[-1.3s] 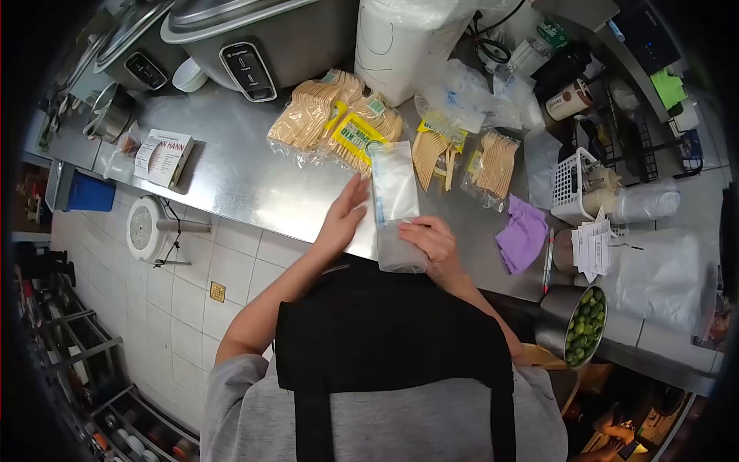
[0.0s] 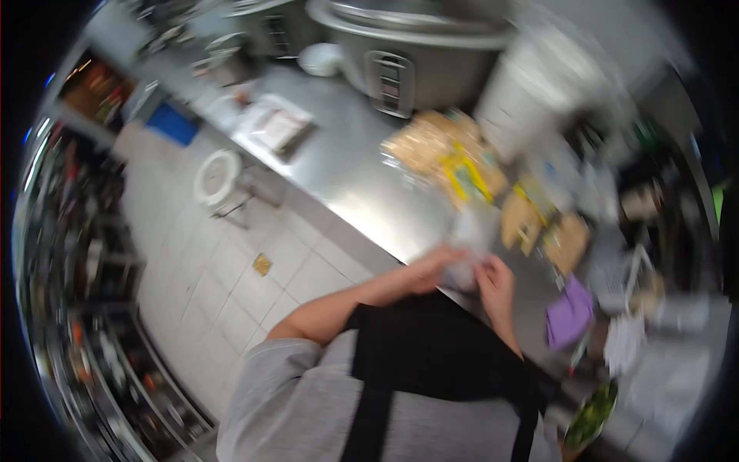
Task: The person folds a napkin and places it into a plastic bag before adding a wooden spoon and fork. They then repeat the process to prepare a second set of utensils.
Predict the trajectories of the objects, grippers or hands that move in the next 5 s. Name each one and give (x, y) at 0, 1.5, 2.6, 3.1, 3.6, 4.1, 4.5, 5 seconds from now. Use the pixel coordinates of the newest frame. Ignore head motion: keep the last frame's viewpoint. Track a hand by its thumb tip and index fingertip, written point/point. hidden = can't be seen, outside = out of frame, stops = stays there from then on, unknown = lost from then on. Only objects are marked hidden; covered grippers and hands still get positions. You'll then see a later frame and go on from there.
clear plastic bag packed with napkin and utensils: (465, 245) (509, 202) (380, 198) (392, 208) (387, 225) (384, 223) (381, 213) (380, 213)
left hand: (467, 250)/(474, 252) (469, 240)/(474, 256) (363, 183)/(384, 171) (374, 173)/(389, 165) (358, 184)/(380, 179) (349, 245)/(360, 220) (383, 255)/(386, 246) (353, 218)/(367, 230)
right hand: (476, 265)/(476, 265) (518, 190)/(540, 175) (434, 236)/(440, 200) (403, 212)/(406, 179) (452, 227)/(447, 200) (404, 242)/(402, 237) (405, 248)/(403, 242) (404, 221)/(407, 226)

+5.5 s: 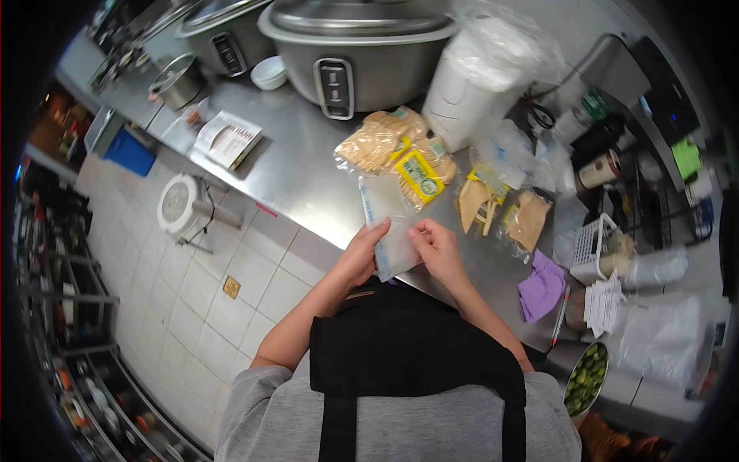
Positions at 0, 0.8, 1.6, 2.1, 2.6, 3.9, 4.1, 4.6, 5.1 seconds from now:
clear plastic bag packed with napkin and utensils: (388, 228) (398, 219) (386, 216) (362, 198) (324, 212) (324, 232) (319, 224) (273, 196) (358, 183)
left hand: (385, 216)/(397, 217) (400, 195)/(417, 203) (382, 196)/(395, 201) (331, 206)/(353, 205) (287, 225)/(312, 218) (279, 259)/(302, 246) (278, 252)/(300, 240) (218, 217)/(249, 204) (310, 172)/(344, 168)
right hand: (409, 233)/(414, 239) (706, 155)/(705, 167) (696, 170)/(694, 168) (486, 172)/(479, 164) (475, 159)/(468, 152) (426, 148)/(423, 129) (417, 146)/(423, 111) (334, 162)/(336, 156) (349, 173)/(350, 139)

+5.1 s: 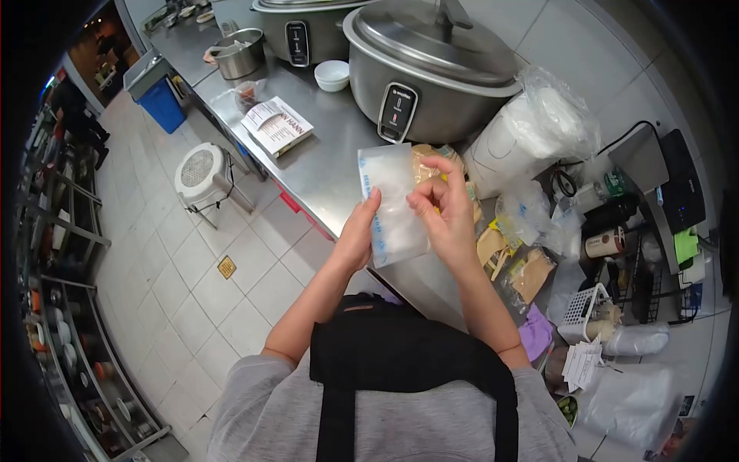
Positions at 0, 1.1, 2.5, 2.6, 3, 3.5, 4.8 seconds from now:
clear plastic bag packed with napkin and utensils: (391, 204) (376, 241) (568, 227) stops
clear plastic bag with blue print: (571, 288) (571, 288) (571, 288) (571, 288) (572, 274) (416, 261) (479, 282)
left hand: (373, 186)/(398, 191) (376, 229)/(392, 231) (391, 223)/(395, 217) (420, 228)/(421, 221) (437, 269)/(444, 258) (399, 242)/(406, 243) (457, 271)/(459, 262)
right hand: (412, 198)/(421, 169) (418, 250)/(408, 242) (534, 335)/(542, 332) (551, 315)/(560, 313) (555, 290)/(557, 290) (389, 292)/(395, 283) (495, 268)/(497, 268)

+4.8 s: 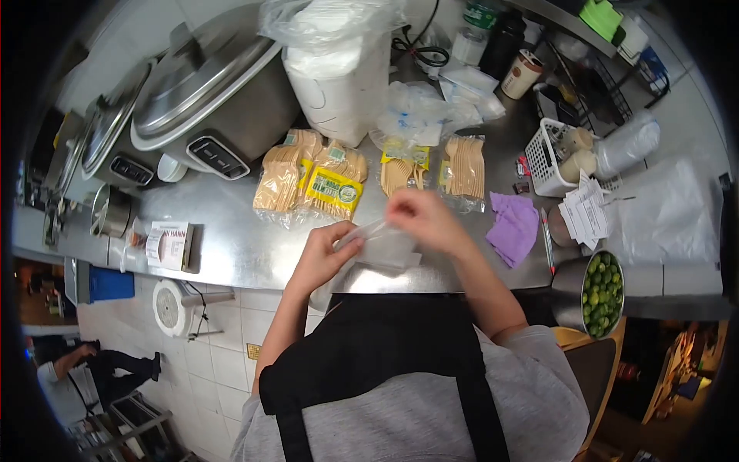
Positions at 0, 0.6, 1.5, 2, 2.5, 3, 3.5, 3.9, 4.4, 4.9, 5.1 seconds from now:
clear plastic bag with blue print: (385, 245) (317, 211) (271, 245) (284, 239) (277, 236) (293, 239) (291, 256) (258, 245) (269, 245) (244, 213) (281, 223)
left hand: (362, 247)/(361, 235) (305, 202)/(312, 201) (244, 259)/(204, 250) (292, 247)/(280, 234) (307, 252)/(296, 242) (283, 260)/(267, 254) (277, 252)/(279, 244) (240, 269)/(247, 250) (262, 243)/(257, 231) (271, 265)/(274, 220) (305, 270)/(303, 230)
right hand: (392, 217)/(395, 214) (468, 186)/(470, 169) (296, 251)/(301, 248) (313, 245)/(311, 243) (306, 259)/(307, 255) (325, 219)/(335, 213) (311, 247)/(294, 236) (290, 235)/(260, 218) (287, 225)/(253, 206) (315, 208)/(310, 184) (360, 176)/(363, 170)

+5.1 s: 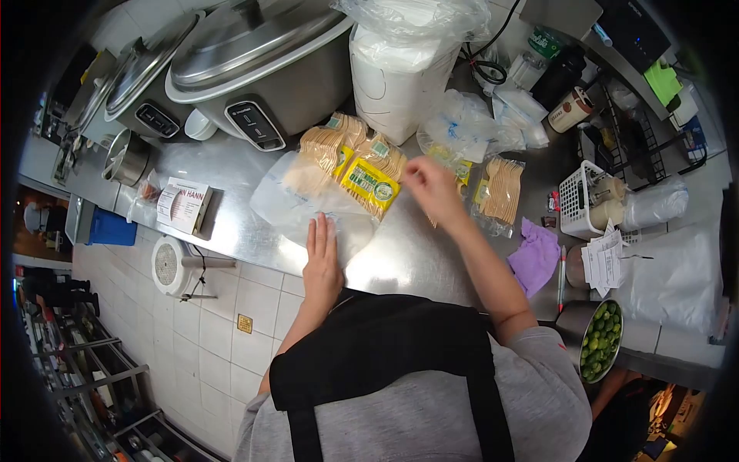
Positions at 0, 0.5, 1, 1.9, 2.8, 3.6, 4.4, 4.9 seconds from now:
clear plastic bag with blue print: (312, 208) (317, 214) (314, 216) (312, 220) (289, 222) (289, 222) (315, 209) (351, 220)
white paper napkin: hidden hidden hidden hidden outside (346, 222) (384, 245) (327, 219)
left hand: (327, 261)/(335, 221) (357, 272)/(362, 247) (343, 271)/(336, 235) (347, 275)/(331, 236) (344, 280)/(336, 248) (311, 220)/(318, 200) (348, 234)/(365, 206) (389, 268)/(412, 239)
right hand: (405, 179)/(409, 173) (415, 8)/(421, 5) (412, 20)/(414, 10) (411, 12)/(412, 4) outside (372, 240)/(367, 211) (410, 263)/(389, 239) (354, 226)/(339, 213)

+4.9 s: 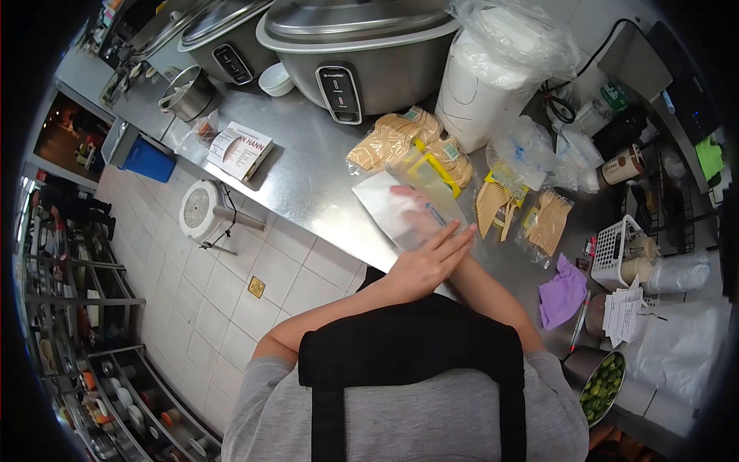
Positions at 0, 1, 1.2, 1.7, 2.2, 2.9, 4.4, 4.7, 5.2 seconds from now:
clear plastic bag with blue print: (413, 208) (394, 222) (398, 226) (395, 217) stops
white paper napkin: (387, 202) (361, 218) (364, 223) (356, 219) stops
wooden spoon: hidden hidden hidden (516, 225) (426, 241) (425, 246) (399, 226) (381, 222) (494, 266)
wooden fork: hidden hidden hidden hidden hidden hidden (396, 225) (383, 225) (496, 268)
left hand: (440, 262)/(470, 240) (361, 245)/(369, 230) (363, 244)/(369, 232) (429, 253)/(438, 240) (429, 222)/(440, 215) (433, 233)/(441, 219) (390, 207)/(404, 197) (370, 194)/(379, 186) (397, 189)/(400, 178)
right hand: (412, 216)/(399, 200) (409, 249)/(408, 231) (478, 252)/(479, 252) (512, 236)/(514, 247) (531, 238)/(532, 239) (548, 238)/(552, 239) (415, 241)/(413, 257) (402, 260)/(396, 235) (516, 284)/(508, 284)

